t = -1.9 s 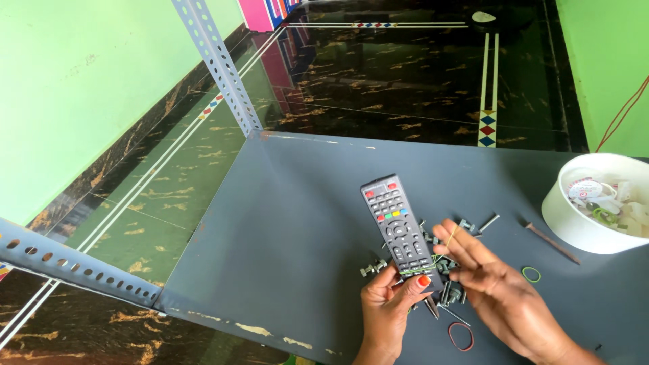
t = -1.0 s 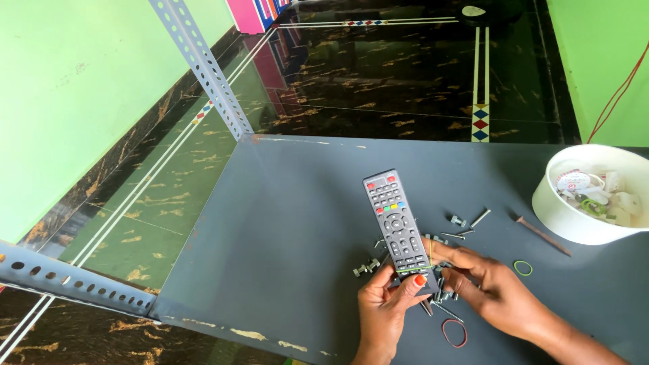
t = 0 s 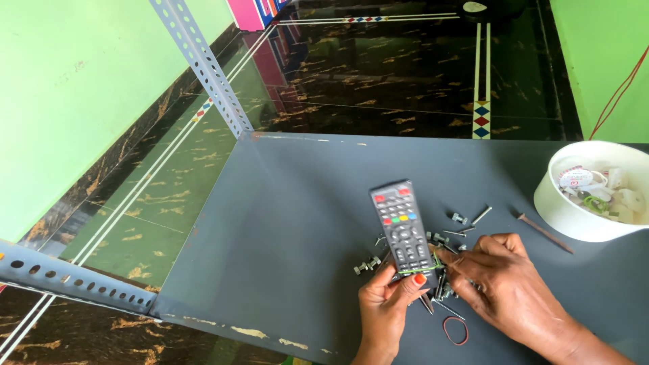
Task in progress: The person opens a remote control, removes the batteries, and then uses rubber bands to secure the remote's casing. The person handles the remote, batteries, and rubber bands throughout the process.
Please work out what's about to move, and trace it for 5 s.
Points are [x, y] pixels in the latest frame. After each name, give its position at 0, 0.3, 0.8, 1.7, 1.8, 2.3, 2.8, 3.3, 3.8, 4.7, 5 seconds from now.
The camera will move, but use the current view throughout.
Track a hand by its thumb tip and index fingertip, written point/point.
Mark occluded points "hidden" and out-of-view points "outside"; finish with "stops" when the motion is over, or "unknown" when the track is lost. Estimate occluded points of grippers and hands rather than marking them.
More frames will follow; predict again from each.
grey remote control: [404, 234] [443, 252] [411, 271] [451, 254] [455, 257] [451, 267] [454, 267] [389, 260] [389, 262] stops
green rubber band: [422, 269] [429, 278] [438, 284] [432, 297] [433, 300] [431, 314] [427, 306] [414, 293] stops
left hand: [419, 275]/[415, 254] [426, 279]/[425, 263] [423, 284]/[419, 263] [420, 293]/[429, 277] [421, 295]/[429, 280] [410, 295]/[421, 298] [413, 277]/[416, 274] [383, 271]/[409, 257] [376, 267]/[407, 256] [377, 267]/[403, 252] [382, 269]/[407, 255]
right hand: [450, 282]/[438, 251] [468, 289]/[445, 263] [443, 299]/[432, 266] [439, 316]/[424, 313] [439, 319]/[423, 315] [438, 325]/[424, 321] [433, 316]/[424, 300] [440, 305]/[425, 282] [448, 282]/[438, 284] [433, 281]/[427, 281] [436, 281]/[430, 281]

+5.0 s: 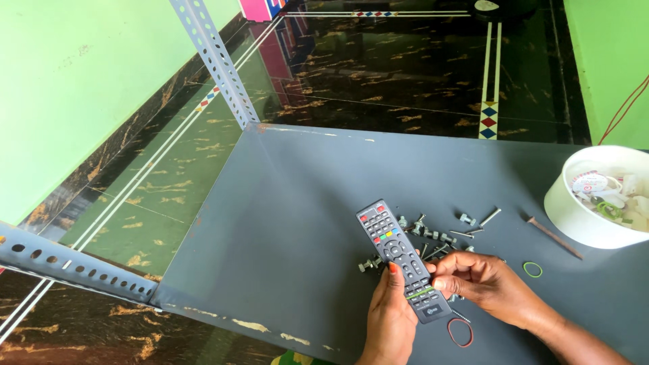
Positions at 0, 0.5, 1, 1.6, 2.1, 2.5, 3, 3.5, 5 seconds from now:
grey remote control: [402, 261] [382, 259] [348, 251] [337, 251] [344, 257] [358, 257] [378, 265] [396, 284] [453, 312]
green rubber band: [421, 291] [404, 285] [366, 275] [356, 279] [360, 289] [374, 290] [387, 304] [397, 323] hidden
red rubber band: [460, 332] [460, 332] [460, 332] [460, 332] [460, 332] [460, 332] [468, 338] [482, 279] [493, 300]
green rubber band: [531, 269] [531, 269] [531, 269] [531, 269] [520, 262] [537, 283] hidden hidden [536, 310]
left hand: [390, 267]/[415, 254] [380, 262]/[394, 252] [327, 255]/[349, 236] [314, 256]/[340, 236] [324, 258]/[355, 245] [342, 255]/[369, 246] [352, 258]/[393, 254] [372, 265]/[409, 271] [466, 334]/[445, 261]
right hand: [442, 281]/[436, 281] [461, 266]/[450, 260] [522, 274]/[520, 268] [538, 269]/[535, 260] [529, 272]/[525, 267] [557, 285]/[548, 276] outside/[476, 338] [495, 301]/[490, 297] [493, 346]/[502, 268]

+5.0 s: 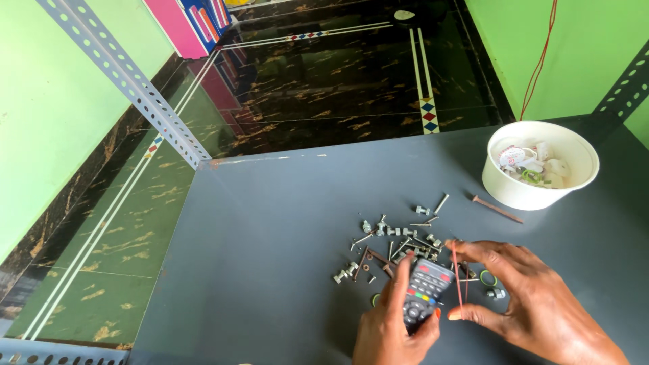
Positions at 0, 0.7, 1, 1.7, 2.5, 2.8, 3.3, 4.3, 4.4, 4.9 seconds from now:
grey remote control: [422, 298] [442, 327] [430, 320] [399, 297] [427, 303] [444, 319] [438, 322] [404, 297] [407, 300] [416, 303]
red rubber band: [457, 279] [444, 316] [433, 312] [437, 289] [461, 290] [449, 310] [452, 312] [432, 297] [435, 304] [445, 295]
left hand: [437, 316]/[406, 253] [445, 348]/[430, 304] [437, 341]/[422, 291] [416, 319]/[402, 267] [430, 318]/[416, 272] [442, 334]/[439, 290] [443, 340]/[435, 291] [427, 318]/[419, 282] [428, 323]/[423, 286] [439, 327]/[433, 285]
right hand: [461, 319]/[454, 248] [463, 358]/[436, 291] [464, 334]/[445, 291] [470, 279]/[472, 289] [451, 334]/[442, 262] [453, 339]/[438, 287] [473, 328]/[450, 307] [476, 320]/[488, 318] [488, 335]/[499, 337] [492, 275]/[463, 240]

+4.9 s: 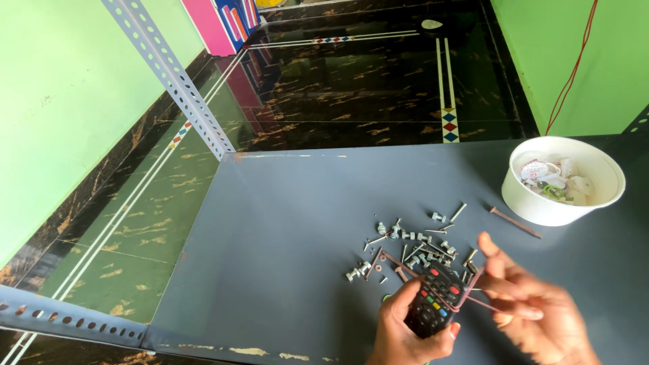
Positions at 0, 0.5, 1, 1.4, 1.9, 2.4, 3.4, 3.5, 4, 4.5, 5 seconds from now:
grey remote control: [432, 304] [435, 312] [465, 322] [471, 332] [449, 309] [443, 302] [444, 307] [444, 306] [397, 284] [399, 286] [370, 274]
green rubber band: hidden hidden hidden hidden hidden hidden hidden hidden [423, 334] [417, 320] [391, 303]
red rubber band: [458, 302] [456, 306] [478, 313] [478, 321] [459, 299] [450, 291] [451, 301] [451, 299] [382, 254] [380, 251] [344, 242]
left hand: [453, 329]/[450, 288] [446, 329]/[431, 283] [456, 337]/[461, 305] [466, 348]/[464, 310] [458, 327]/[443, 293] [457, 323]/[445, 283] [457, 326]/[451, 285] [458, 327]/[452, 284] [419, 296]/[385, 248] [363, 277]/[398, 252] [361, 269]/[362, 243]
right hand: [509, 284]/[482, 248] [493, 320]/[487, 245] [480, 333]/[481, 246] [496, 350]/[459, 268] [492, 323]/[475, 254] [474, 308]/[460, 294] [477, 313]/[469, 294] [475, 312]/[467, 293] [444, 333]/[427, 292] [433, 347]/[416, 301] [503, 278]/[503, 266]

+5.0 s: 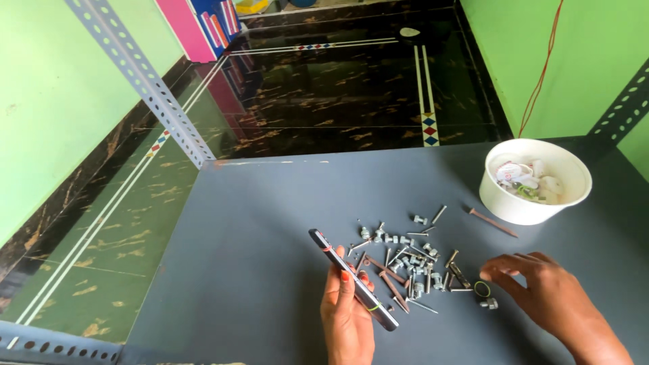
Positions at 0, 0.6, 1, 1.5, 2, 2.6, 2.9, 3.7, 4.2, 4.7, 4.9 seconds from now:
grey remote control: [353, 279] [368, 270] [368, 269] [383, 305] [383, 301] [365, 299] [374, 304] [349, 300] [371, 301] [375, 291] [378, 289]
green rubber band: [374, 307] [391, 295] [391, 294] [398, 336] [399, 339] [385, 329] [389, 349] [383, 314] [407, 317] [411, 309] [412, 308]
red rubber band: [327, 248] [344, 244] [341, 244] [365, 261] [372, 269] [348, 266] [369, 280] [310, 281] [336, 284] [341, 273] [344, 273]
green rubber band: [482, 289] [478, 287] [470, 286] [433, 299] [420, 299] [418, 299] [426, 319] [389, 321] [399, 311] [408, 306] [401, 300]
left hand: [344, 275]/[345, 249] [361, 273]/[350, 251] [357, 273]/[350, 253] [348, 276]/[386, 266] [413, 301]/[398, 274] [392, 292]/[381, 277] [409, 316]/[398, 294] [304, 310]/[349, 277] [332, 308]/[373, 277] [344, 294]/[374, 267] [352, 287]/[375, 266]
right hand: [481, 278]/[480, 267] [484, 293]/[486, 291] [481, 288]/[477, 283] [445, 300]/[434, 275] [434, 306]/[425, 269] [451, 311]/[449, 324] [481, 319]/[447, 314] [389, 355]/[391, 287] [393, 339]/[400, 285] [394, 324]/[410, 277] [390, 325]/[412, 274]

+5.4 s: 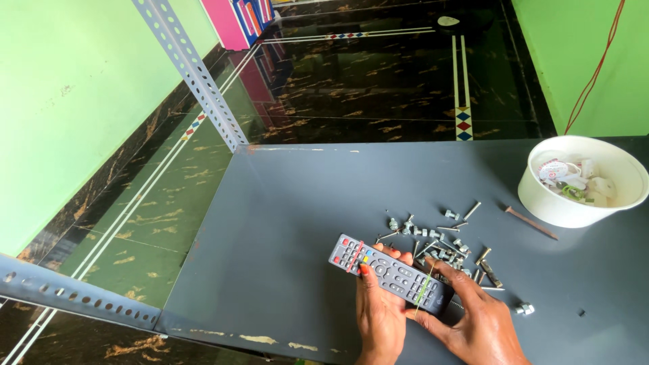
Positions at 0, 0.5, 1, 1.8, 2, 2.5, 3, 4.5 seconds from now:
grey remote control: [389, 275] [401, 279] [408, 276] [414, 272] [422, 264] [420, 255] [423, 250] [377, 248]
green rubber band: [423, 291] [433, 295] [442, 295] [446, 297] [455, 291] [454, 281] [455, 278] [405, 260]
red rubber band: [354, 257] [372, 264] [378, 257] [383, 252] [395, 242] [394, 232] [398, 227] [349, 219]
green rubber band: [425, 284] [429, 287] [435, 290] [439, 292] [447, 288] [424, 287] [446, 277] [419, 286]
left hand: [361, 271]/[380, 249] [379, 281]/[391, 249] [374, 281]/[396, 243] [397, 276]/[395, 261] [404, 275]/[407, 264] [409, 278]/[411, 284] [417, 288]/[424, 272] [387, 263]/[399, 262]
right hand: [413, 316]/[438, 262] [416, 314]/[435, 262] [423, 312]/[436, 270] [426, 311]/[442, 272] [431, 302]/[450, 266] [433, 295]/[443, 258] [434, 293]/[446, 255] [481, 288]/[462, 263]

